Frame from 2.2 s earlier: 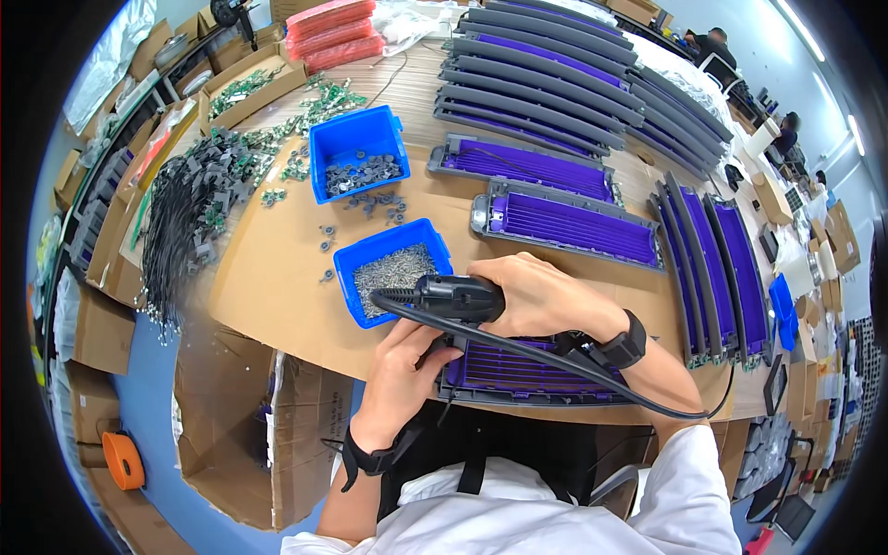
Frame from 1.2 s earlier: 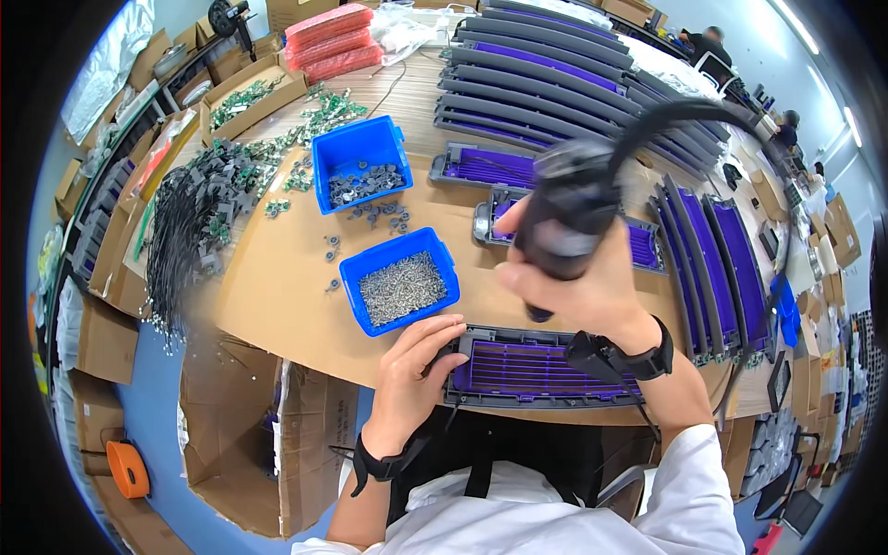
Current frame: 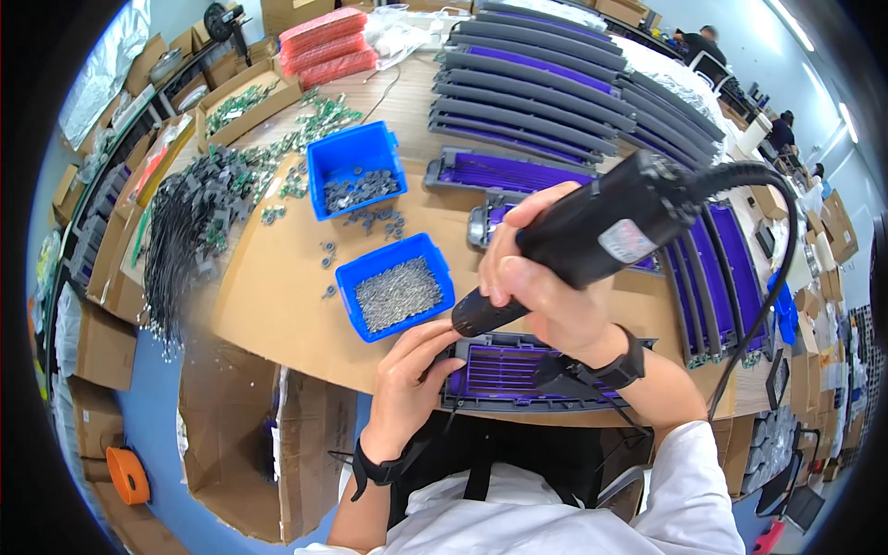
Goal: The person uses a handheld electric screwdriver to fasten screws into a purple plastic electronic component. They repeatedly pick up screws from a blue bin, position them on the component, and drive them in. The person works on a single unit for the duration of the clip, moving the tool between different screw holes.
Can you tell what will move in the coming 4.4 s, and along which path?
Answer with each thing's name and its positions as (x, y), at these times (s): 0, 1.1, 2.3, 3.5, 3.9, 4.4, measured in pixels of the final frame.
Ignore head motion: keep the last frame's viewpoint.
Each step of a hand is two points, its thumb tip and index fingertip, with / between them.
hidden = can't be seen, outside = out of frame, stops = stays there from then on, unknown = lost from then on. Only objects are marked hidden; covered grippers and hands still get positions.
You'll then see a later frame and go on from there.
black corded electric screwdriver: (583, 239) (516, 219) (559, 214) (532, 204) (564, 215) (577, 223)
left hand: (456, 364)/(454, 332) (442, 363)/(434, 337) (448, 365)/(449, 335) (448, 360)/(448, 328) (453, 362)/(457, 326) (456, 361)/(455, 324)
right hand: (494, 269)/(507, 215) (449, 263)/(464, 214) (466, 250)/(486, 194) (446, 239)/(471, 198) (476, 234)/(491, 190) (483, 241)/(497, 190)

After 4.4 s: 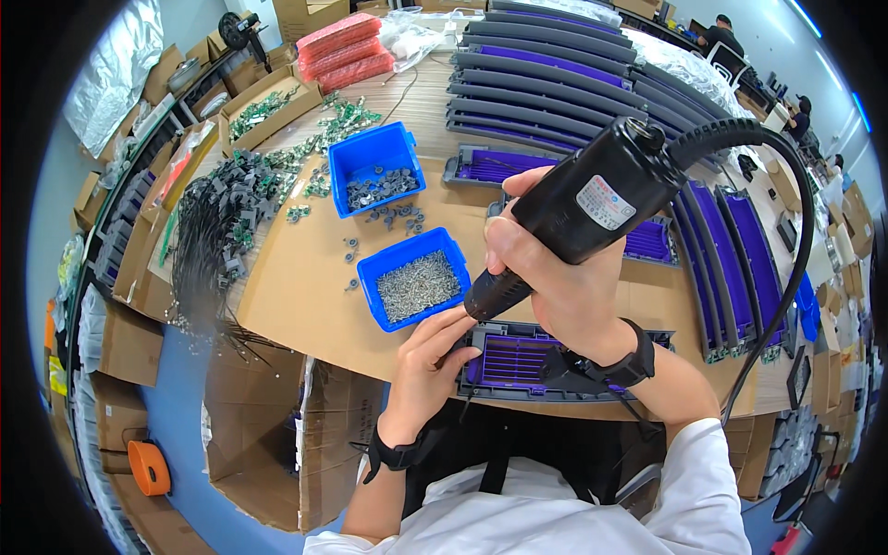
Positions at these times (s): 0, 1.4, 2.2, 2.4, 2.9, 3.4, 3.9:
black corded electric screwdriver: (580, 211) (577, 251) (570, 260) (566, 247) (560, 244) (615, 226) (471, 299)
right hand: (490, 230)/(503, 182) (483, 293)/(502, 237) (476, 324)/(498, 282) (477, 312)/(498, 281) (481, 309)/(492, 267) (518, 274)/(531, 216) (501, 332)/(497, 295)

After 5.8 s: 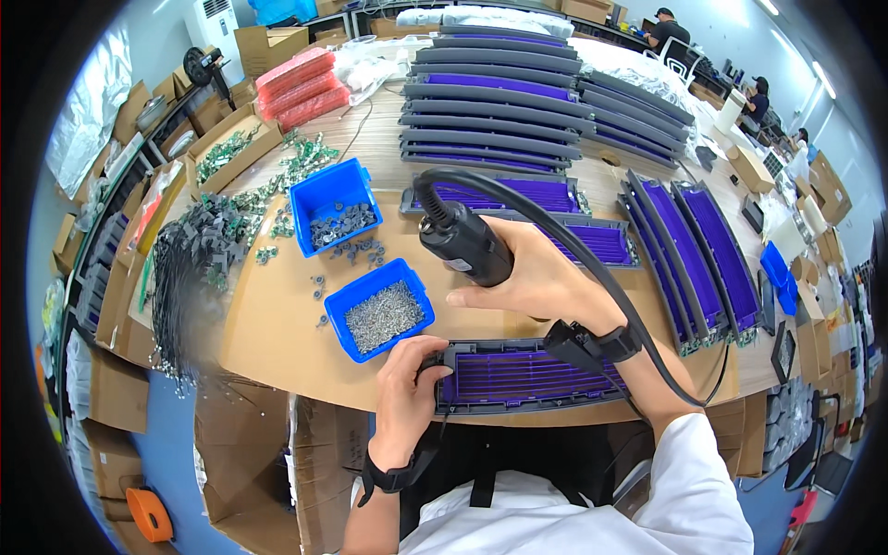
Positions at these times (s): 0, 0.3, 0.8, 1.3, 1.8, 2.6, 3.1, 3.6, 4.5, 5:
black corded electric screwdriver: (469, 246) (490, 235) (503, 239) (570, 237) (550, 239) (550, 246) (578, 231) (566, 237) (442, 315) (443, 317)
left hand: (442, 369)/(442, 345) (443, 367)/(445, 342) (443, 362)/(446, 338) (450, 363)/(447, 336) (449, 363)/(446, 337) (450, 362)/(447, 336) (450, 363)/(454, 336) (451, 366)/(458, 335) (450, 369)/(446, 340) (450, 367)/(447, 342)
right hand: (452, 300)/(452, 247) (462, 284)/(468, 240) (538, 228)/(474, 231) (513, 287)/(506, 219) (478, 284)/(486, 231) (482, 306)/(485, 257) (513, 274)/(507, 224) (512, 269)/(502, 222) (470, 336)/(470, 314) (474, 341)/(462, 317)

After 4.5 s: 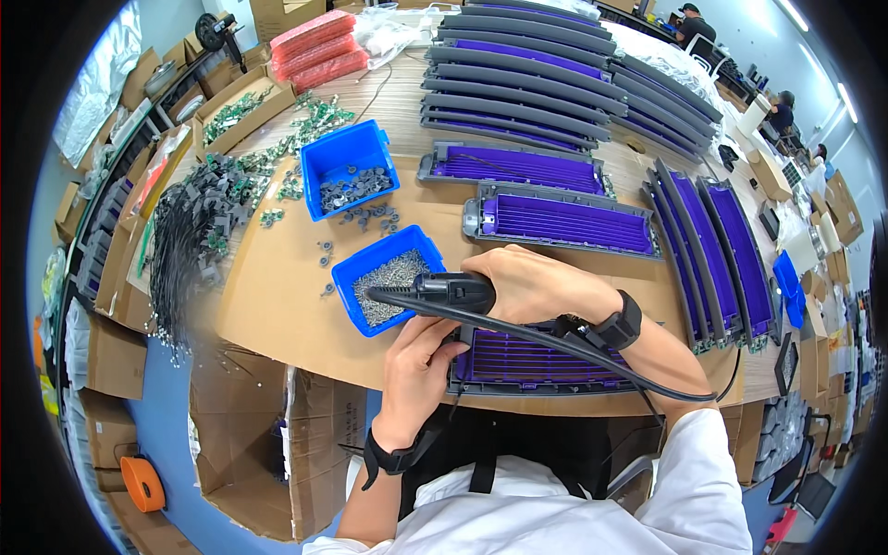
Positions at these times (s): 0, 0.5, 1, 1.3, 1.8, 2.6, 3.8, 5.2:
black corded electric screwdriver: (455, 293) (456, 295) (519, 207) (608, 204) (543, 181) (541, 179) (587, 214) (570, 227)
right hand: (484, 318)/(484, 294) (488, 324)/(476, 296) (478, 257)/(491, 225) (554, 207)/(542, 169) (481, 193)/(501, 170) (586, 168)/(500, 160) (511, 224)/(519, 182) (461, 266)/(476, 212)

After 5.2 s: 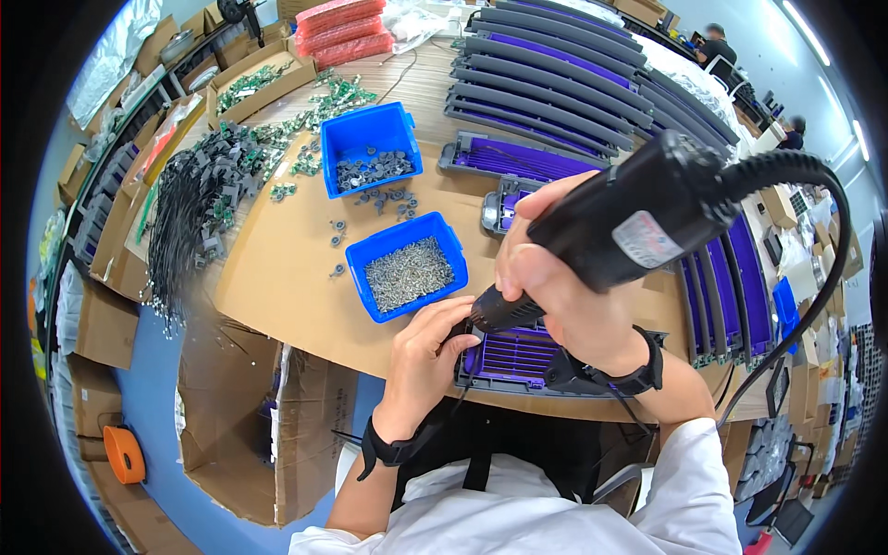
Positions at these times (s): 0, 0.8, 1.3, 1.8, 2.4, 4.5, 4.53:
black corded electric screwdriver: (610, 229) (564, 231) (561, 229) (553, 227) (541, 224) (554, 227) (556, 228)
right hand: (500, 256)/(518, 204) (468, 264)/(485, 212) (466, 268)/(481, 213) (460, 265)/(472, 214) (441, 271)/(454, 227) (456, 275)/(477, 238) (456, 276)/(477, 239)

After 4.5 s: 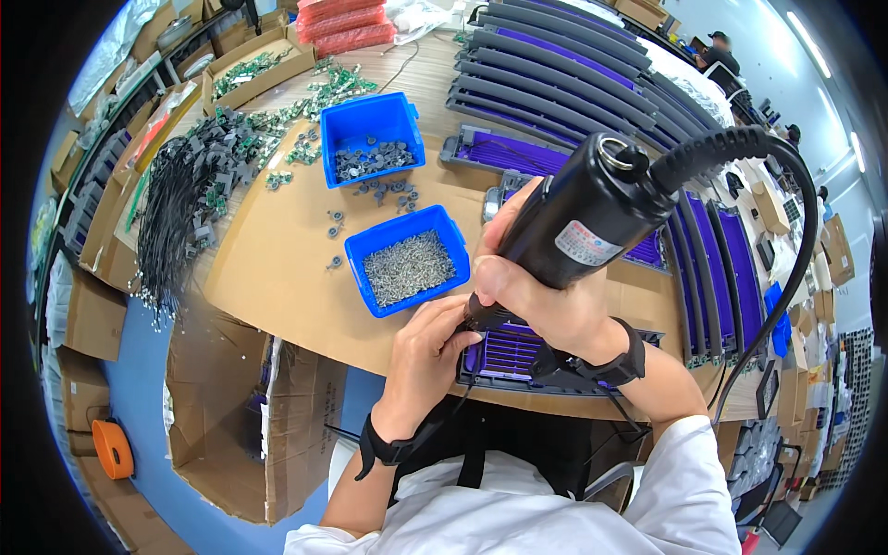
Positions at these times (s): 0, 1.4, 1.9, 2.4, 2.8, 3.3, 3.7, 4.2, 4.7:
black corded electric screwdriver: (572, 226) (491, 282) (475, 289) (473, 292) (471, 293) (635, 194) (559, 203) (559, 206) (600, 202)
left hand: (476, 338)/(473, 308) (469, 338)/(461, 304) (467, 337)/(459, 307) (468, 337)/(463, 312) (468, 338)/(465, 313) (476, 338)/(476, 310) (478, 338)/(477, 311) (479, 341)/(476, 308) (476, 340)/(456, 278)
right hand: (469, 271)/(491, 234) (508, 317)/(512, 275) (501, 317)/(495, 286) (499, 321)/(497, 287) (497, 319)/(495, 285) (550, 212)/(563, 155) (480, 220)/(496, 172) (490, 213)/(503, 168) (550, 200)/(561, 149)

